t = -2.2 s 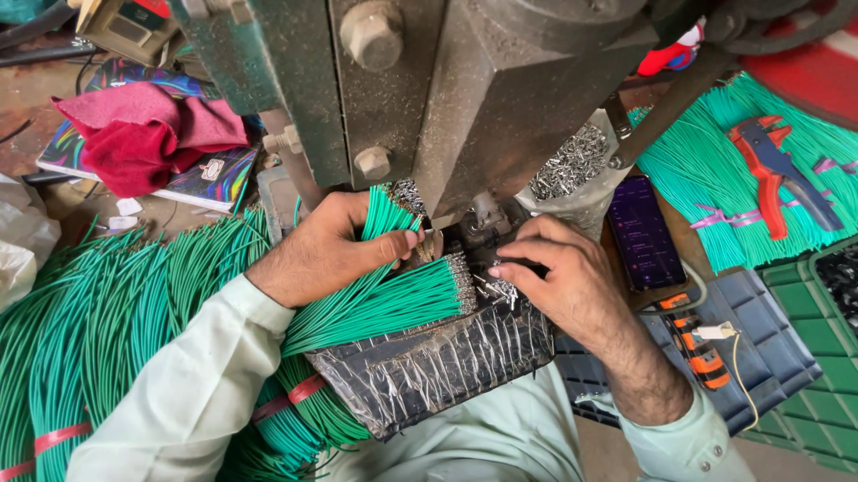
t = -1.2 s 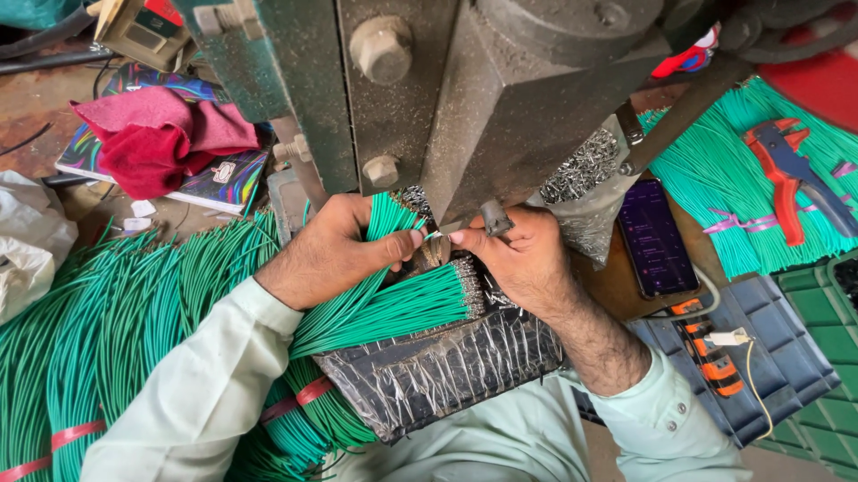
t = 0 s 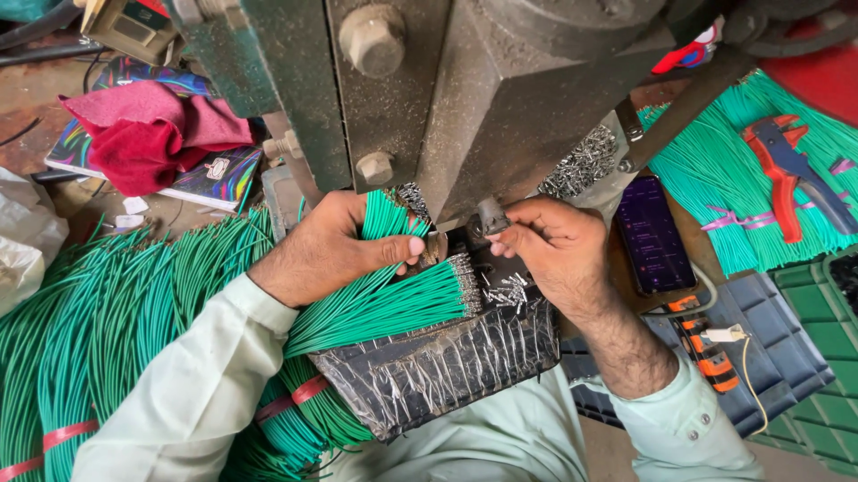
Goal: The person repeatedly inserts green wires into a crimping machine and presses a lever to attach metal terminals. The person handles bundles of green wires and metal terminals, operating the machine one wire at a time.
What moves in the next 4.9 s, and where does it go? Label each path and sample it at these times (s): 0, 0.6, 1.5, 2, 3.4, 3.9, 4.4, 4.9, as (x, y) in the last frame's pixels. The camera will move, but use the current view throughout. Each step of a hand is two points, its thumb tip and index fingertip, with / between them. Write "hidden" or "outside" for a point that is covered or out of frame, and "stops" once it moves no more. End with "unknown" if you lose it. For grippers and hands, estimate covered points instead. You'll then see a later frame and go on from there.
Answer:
right hand: (502, 225)/(504, 216) (456, 234)/(466, 238) (495, 274)/(497, 264) (509, 262)/(511, 248) (511, 264)/(505, 255) (516, 279)/(517, 266) (517, 233)/(513, 223) (472, 234)/(469, 227)

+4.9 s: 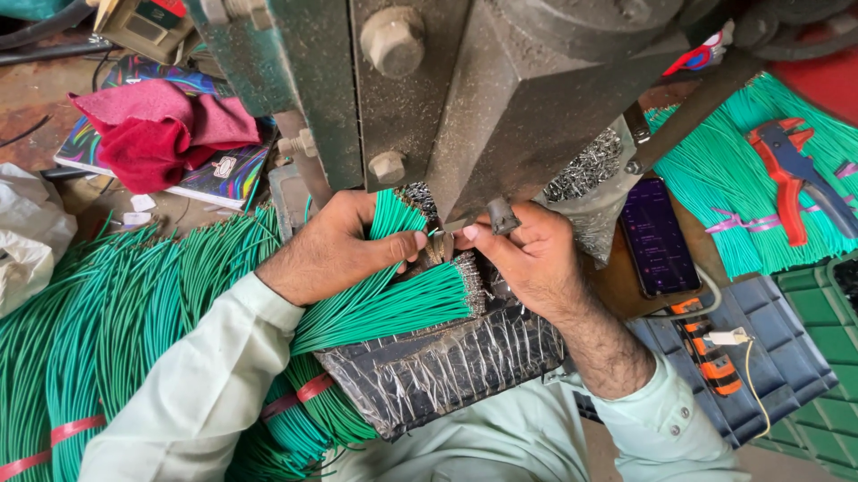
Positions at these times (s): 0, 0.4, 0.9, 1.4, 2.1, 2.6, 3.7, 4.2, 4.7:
bundle of green wires: (385, 257) (384, 258) (384, 255) (385, 257) (400, 266) (403, 268) (387, 258) stops
left hand: (422, 243)/(415, 254) (420, 245)/(414, 253) (419, 244)/(413, 249) (423, 249)/(417, 257) (434, 265)/(428, 269) (434, 268)/(432, 271) (423, 247)/(414, 257) (422, 250)/(419, 252) (422, 241)/(412, 256)
right hand: (477, 234)/(473, 227) (473, 252)/(474, 241) (480, 270)/(482, 264) (498, 267)/(497, 255) (480, 302)/(475, 292) (460, 304)/(453, 280) (523, 266)/(527, 254) (495, 235)/(491, 230) (461, 237)/(473, 239)

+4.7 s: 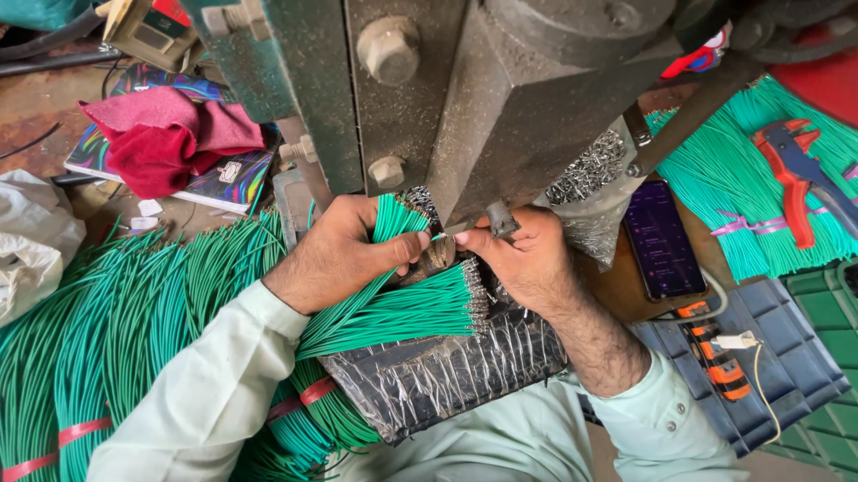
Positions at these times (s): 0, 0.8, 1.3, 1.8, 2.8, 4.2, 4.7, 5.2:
right hand: (463, 238)/(475, 240) (497, 269)/(493, 257) (504, 237)/(502, 231) (463, 238)/(474, 241) (509, 243)/(502, 238) (487, 240)/(481, 227) (467, 234)/(468, 236) (497, 296)/(492, 282)

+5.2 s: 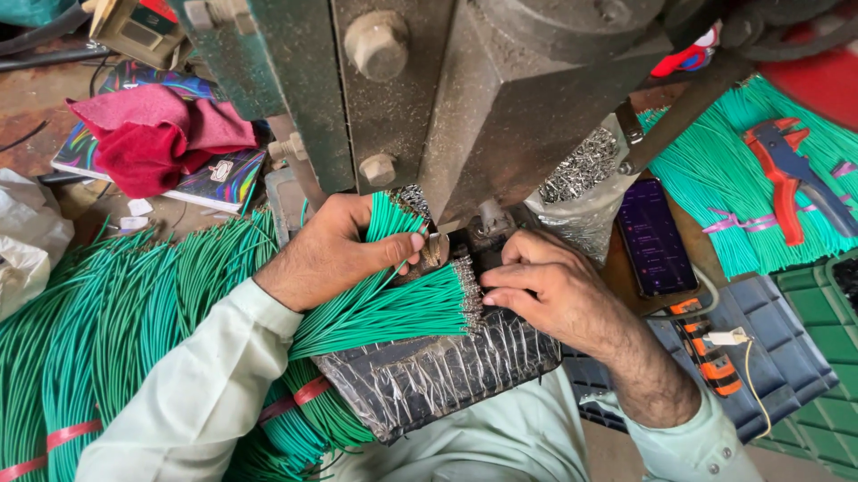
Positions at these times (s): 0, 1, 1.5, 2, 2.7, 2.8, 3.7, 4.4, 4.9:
right hand: (494, 297)/(489, 283) (458, 239)/(464, 243) (526, 285)/(529, 270) (482, 239)/(478, 229) (485, 266)/(478, 250) (505, 275)/(501, 258) (462, 244)/(463, 239) (522, 284)/(517, 268) (480, 242)/(475, 236)

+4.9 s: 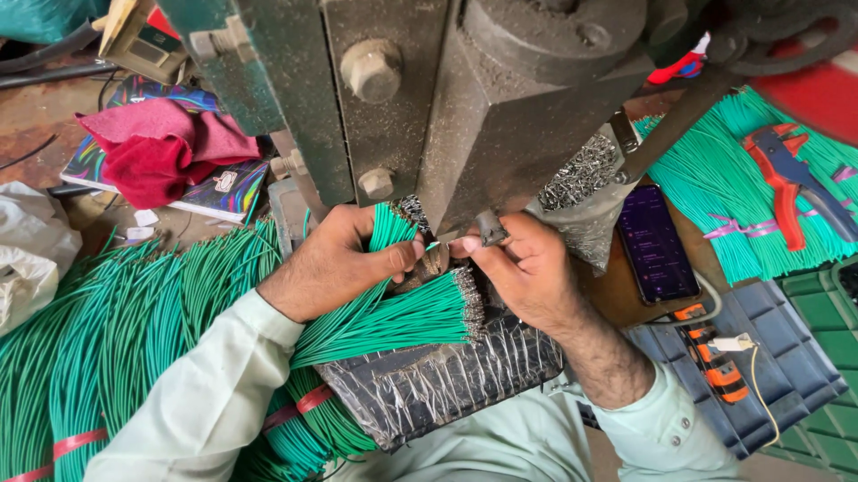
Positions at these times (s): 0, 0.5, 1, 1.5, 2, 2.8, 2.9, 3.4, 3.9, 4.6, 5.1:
left hand: (418, 251)/(414, 263) (416, 252)/(401, 271) (413, 249)/(418, 255) (420, 256)/(415, 268) (419, 253)/(416, 270) (416, 265)/(416, 260) (417, 269)/(415, 266) (418, 253)/(416, 259) (418, 252)/(419, 256) (423, 259)/(419, 265) (415, 249)/(408, 264)
right hand: (477, 246)/(473, 240) (459, 247)/(462, 251) (514, 296)/(517, 283) (490, 249)/(482, 242) (459, 250)/(471, 253) (499, 296)/(503, 283) (497, 287)/(498, 277) (461, 247)/(464, 244) (466, 255)/(463, 245) (517, 261)/(506, 254) (461, 247)/(462, 243)

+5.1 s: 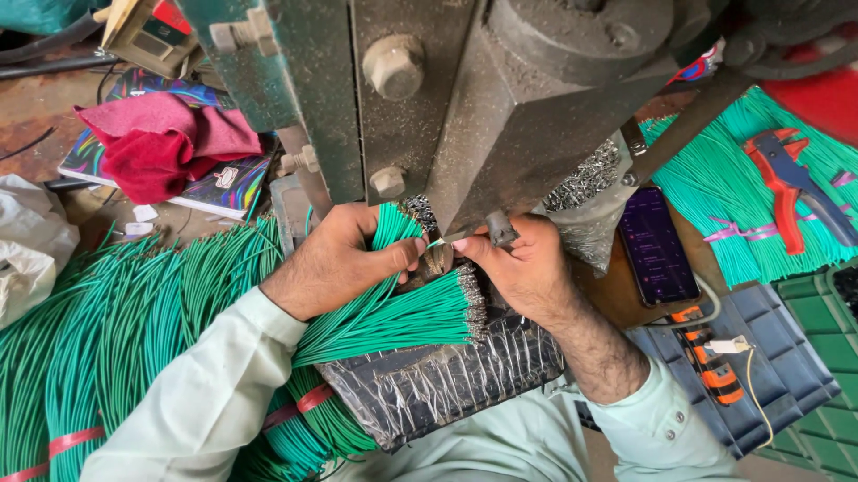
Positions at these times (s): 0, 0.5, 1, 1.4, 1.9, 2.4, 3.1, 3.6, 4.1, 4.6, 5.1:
right hand: (465, 246)/(467, 243) (493, 273)/(485, 264) (522, 244)/(506, 238) (477, 236)/(473, 229) (465, 237)/(466, 242) (528, 297)/(525, 285) (472, 234)/(472, 235) (463, 238)/(468, 241) (540, 310)/(533, 297) (473, 238)/(474, 234) (468, 243)/(464, 238)

